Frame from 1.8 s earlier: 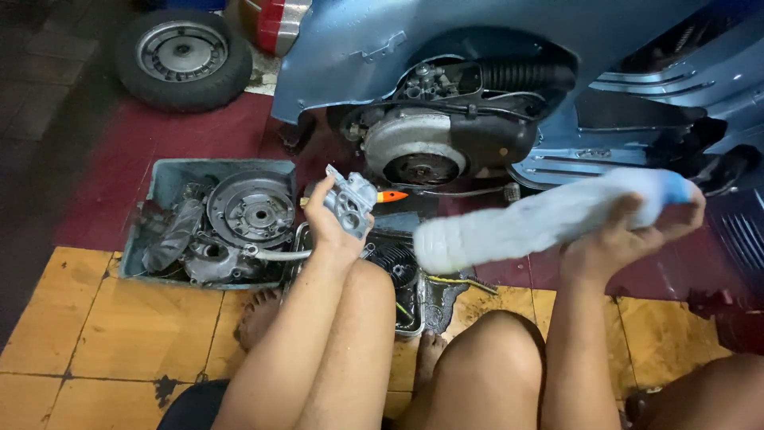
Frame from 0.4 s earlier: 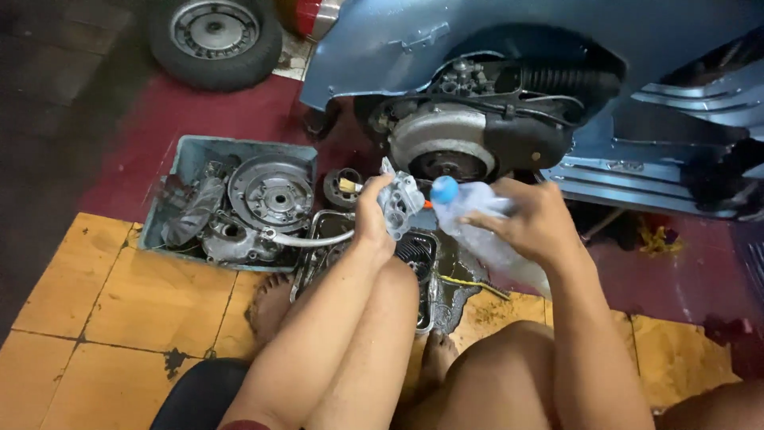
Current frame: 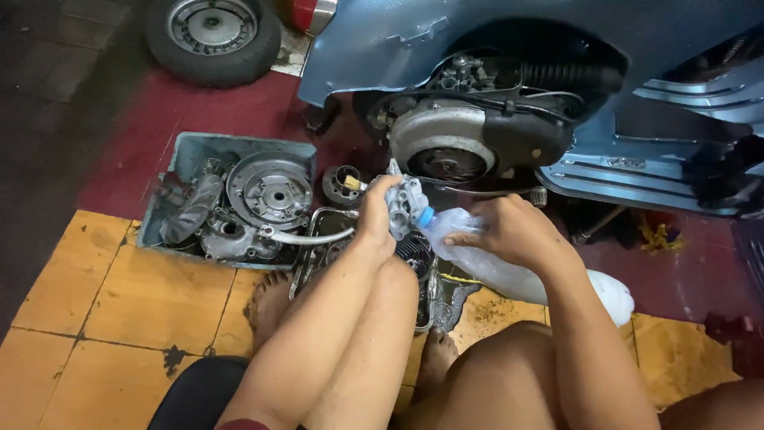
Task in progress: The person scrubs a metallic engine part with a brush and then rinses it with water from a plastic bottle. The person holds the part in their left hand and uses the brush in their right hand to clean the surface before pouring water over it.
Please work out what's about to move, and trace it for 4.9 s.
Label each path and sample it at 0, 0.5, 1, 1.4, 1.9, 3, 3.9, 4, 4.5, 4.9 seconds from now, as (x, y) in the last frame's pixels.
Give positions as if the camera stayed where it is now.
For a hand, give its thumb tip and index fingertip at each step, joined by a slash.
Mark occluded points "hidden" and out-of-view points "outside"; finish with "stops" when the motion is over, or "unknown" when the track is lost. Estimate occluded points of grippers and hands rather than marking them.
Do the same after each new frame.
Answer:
plastic bottle with blue cap: (523, 264) (515, 261) (508, 260) (518, 258) (495, 264) (500, 256) (500, 244) (501, 238) (491, 237) (499, 255)
left hand: (412, 175)/(410, 179) (404, 176)/(402, 183) (404, 176)/(397, 185) (408, 178)/(404, 183) (408, 171)/(413, 176) (411, 164)/(414, 171) (406, 159)/(412, 160) (394, 164)/(404, 168) (395, 163)/(400, 168) (414, 181)/(410, 177)
right hand: (444, 244)/(469, 225) (439, 242)/(463, 227) (433, 245)/(454, 229) (453, 227)/(472, 219) (429, 246)/(451, 233) (437, 231)/(455, 220) (468, 210)/(484, 212) (471, 202)/(486, 205) (464, 207)/(476, 203) (460, 230)/(480, 231)

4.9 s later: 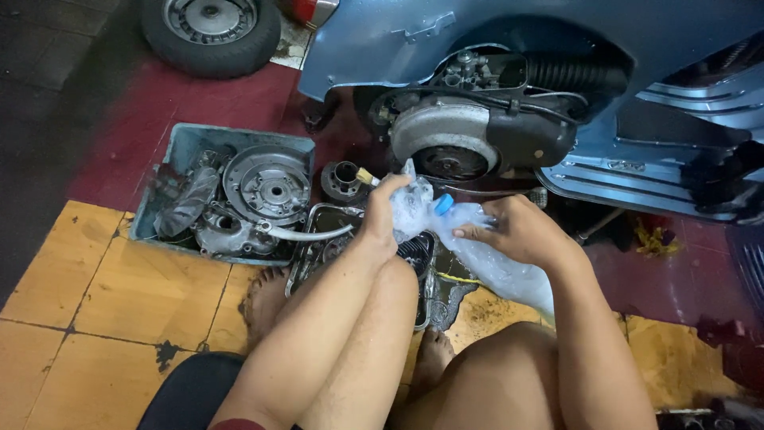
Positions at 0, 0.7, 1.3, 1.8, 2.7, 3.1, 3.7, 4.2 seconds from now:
silver metal engine part: (411, 204) (414, 206) (400, 196) (404, 200) (398, 194) (399, 199) (405, 204) (406, 203)
plastic bottle with blue cap: (501, 257) (507, 266) (488, 216) (536, 203) (569, 190) (473, 232) (509, 263) (500, 265)
brush with orange-tipped handle: (370, 179) (373, 179) (349, 192) (353, 194) (347, 202) (348, 195) (358, 189) (358, 188)
left hand: (416, 180)/(413, 176) (420, 183)/(417, 182) (391, 172)/(395, 171) (394, 175)/(398, 179) (390, 173)/(398, 176) (391, 176)/(397, 176) (405, 183)/(407, 183) (405, 181)/(406, 181)
right hand: (462, 231)/(482, 232) (454, 249)/(467, 237) (484, 190)/(499, 206) (577, 183)/(574, 179) (593, 183)/(564, 156) (456, 220)/(480, 219) (464, 238)/(481, 227) (464, 255)/(471, 261)

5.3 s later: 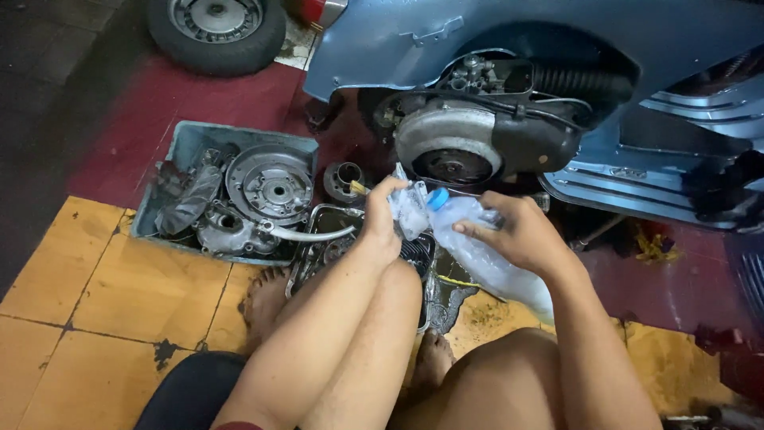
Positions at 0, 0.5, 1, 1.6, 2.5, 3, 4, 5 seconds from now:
silver metal engine part: (409, 207) (415, 210) (415, 209) (409, 203) (389, 198) stops
plastic bottle with blue cap: (497, 256) (526, 271) (501, 250) (571, 182) (635, 153) (568, 208) (626, 206) (659, 162)
brush with orange-tipped handle: (362, 189) (372, 187) (368, 189) (360, 192) (413, 207) stops
left hand: (411, 185)/(411, 183) (422, 188)/(416, 189) (424, 185)/(421, 186) (403, 181)/(410, 184) (378, 178)/(386, 176) (374, 176)/(380, 178) (377, 177)/(384, 177) (380, 180)/(387, 179)
right hand: (461, 225)/(473, 219) (470, 246)/(471, 231) (478, 225)/(493, 219) (607, 157)/(711, 150) (701, 201)/(687, 187) (627, 183)/(710, 193) (755, 204)/outside (739, 220)/(719, 190)

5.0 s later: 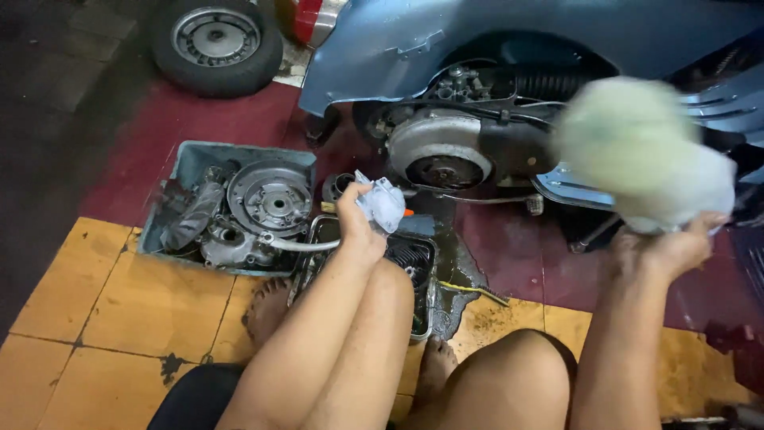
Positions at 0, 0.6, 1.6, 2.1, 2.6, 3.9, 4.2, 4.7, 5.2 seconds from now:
silver metal engine part: (382, 203) (385, 207) (400, 209) (403, 215) (404, 216) (402, 212) (408, 217) stops
plastic bottle with blue cap: (642, 158) (541, 194) (505, 239) (550, 256) (555, 251) (491, 261) (494, 268) (498, 273) (486, 264)
brush with orange-tipped handle: (406, 213) hidden (351, 202) (355, 202) (357, 200) (354, 197) (367, 196) stops
left hand: (371, 186)/(378, 185) (386, 191)/(386, 203) (397, 186)/(401, 188) (403, 194)/(408, 194) (407, 192)/(411, 195) (401, 188)/(405, 186) (411, 196)/(415, 198) (406, 194)/(409, 197) (410, 194)/(416, 196)
right hand: (722, 210)/(703, 182) (659, 173)/(678, 179) (480, 217)/(498, 214) (454, 236)/(471, 212) (459, 231)/(468, 209) (445, 245)/(457, 236) (453, 242)/(463, 236) (454, 244)/(460, 240) (450, 240)/(458, 228)

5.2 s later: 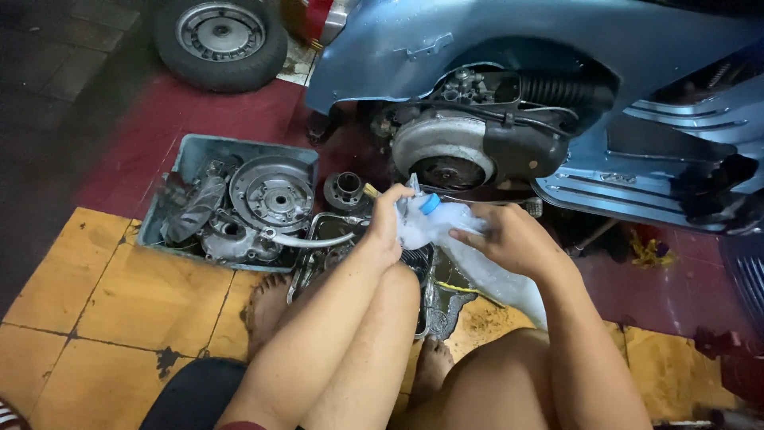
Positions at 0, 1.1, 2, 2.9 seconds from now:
silver metal engine part: (413, 219) (412, 219) (415, 222) (382, 214)
plastic bottle with blue cap: (492, 263) (488, 267) (490, 270) (574, 351)
brush with orange-tipped handle: (374, 192) (374, 191) (375, 190) (417, 221)
left hand: (417, 194)/(422, 196) (416, 192)/(417, 197) (424, 191)/(421, 194) (380, 185)/(381, 181)
right hand: (457, 238)/(465, 227) (444, 244)/(456, 230) (453, 244)/(462, 239) (569, 345)/(578, 348)

